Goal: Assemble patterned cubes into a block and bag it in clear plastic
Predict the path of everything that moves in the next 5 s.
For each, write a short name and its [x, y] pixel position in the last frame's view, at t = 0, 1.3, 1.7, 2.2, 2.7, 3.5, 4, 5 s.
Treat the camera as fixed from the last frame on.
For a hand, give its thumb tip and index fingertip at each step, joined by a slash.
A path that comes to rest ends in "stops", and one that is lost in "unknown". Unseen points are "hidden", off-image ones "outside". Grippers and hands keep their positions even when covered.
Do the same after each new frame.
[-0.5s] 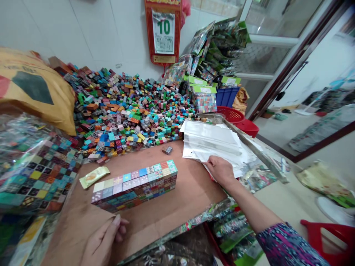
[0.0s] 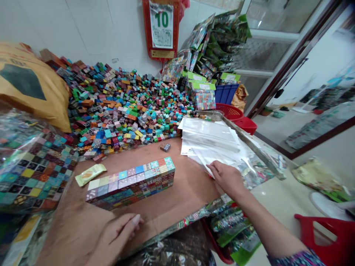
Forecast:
clear plastic bag: [212, 157] [205, 201] [206, 217] [178, 221] [185, 227] [186, 227] [186, 231] [188, 231]
left hand: [141, 217]/[142, 226] [187, 215]/[184, 216] [181, 217]/[179, 215] [163, 208]/[164, 222] [174, 205]/[174, 224] [179, 218]/[175, 226] [179, 213]/[175, 223] [175, 207]/[175, 224]
right hand: [209, 166]/[211, 171] [218, 190]/[229, 184] [235, 194]/[231, 194] [198, 207]/[188, 217] [204, 217]/[197, 228] [191, 216]/[196, 226] [200, 226]/[194, 236] [207, 228]/[200, 234]

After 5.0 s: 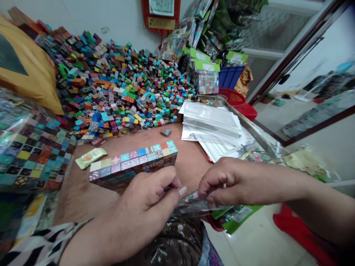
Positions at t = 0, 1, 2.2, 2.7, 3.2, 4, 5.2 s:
clear plastic bag: [191, 207] [194, 208] [202, 221] [200, 221] [201, 223] [198, 224] [191, 184]
left hand: [179, 186]/[179, 201] [178, 186]/[177, 201] [169, 193]/[164, 207] [169, 195]/[166, 213] [174, 200]/[160, 221] [174, 199]/[157, 218] [183, 185]/[179, 205]
right hand: [209, 204]/[202, 209] [215, 201]/[204, 211] [196, 221]/[194, 216] [189, 211]/[192, 215] [193, 211]/[191, 218] [205, 213]/[195, 224] [195, 201]/[183, 197]

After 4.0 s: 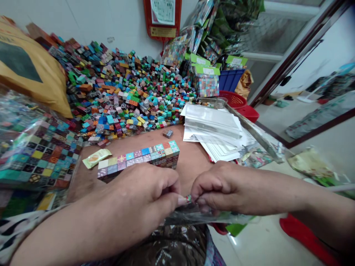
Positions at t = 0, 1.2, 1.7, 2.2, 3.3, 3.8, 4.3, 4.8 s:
clear plastic bag: [200, 215] [193, 180] [199, 178] [194, 183] [208, 189] [202, 194] [201, 204] [198, 202]
left hand: [177, 192]/[162, 210] [185, 181]/[181, 200] [183, 194]/[177, 210] unknown
right hand: [207, 206]/[197, 216] [197, 196]/[185, 192] [200, 199]/[195, 207] [199, 217]/[194, 214] [210, 219]/[203, 228] [222, 216]/[206, 222] [242, 222]/[229, 226] [252, 201]/[248, 213]

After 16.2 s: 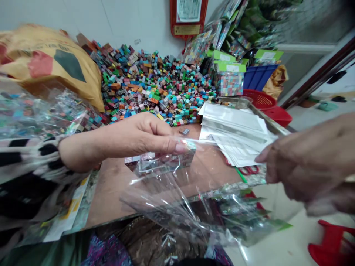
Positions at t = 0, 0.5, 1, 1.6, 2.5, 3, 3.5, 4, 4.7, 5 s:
clear plastic bag: [202, 196] [208, 129] [213, 111] [223, 113] [281, 140] [259, 127] [238, 75] [180, 74] [145, 80] [141, 79]
left hand: [188, 148]/[158, 160] [172, 66]/[170, 94] [170, 39]/[172, 70] [188, 40]/[183, 80] [226, 89]/[233, 110] [205, 117]/[208, 125] [170, 121]/[176, 117] [134, 133]/[133, 131] [112, 143]/[103, 141] [113, 145]/[100, 150]

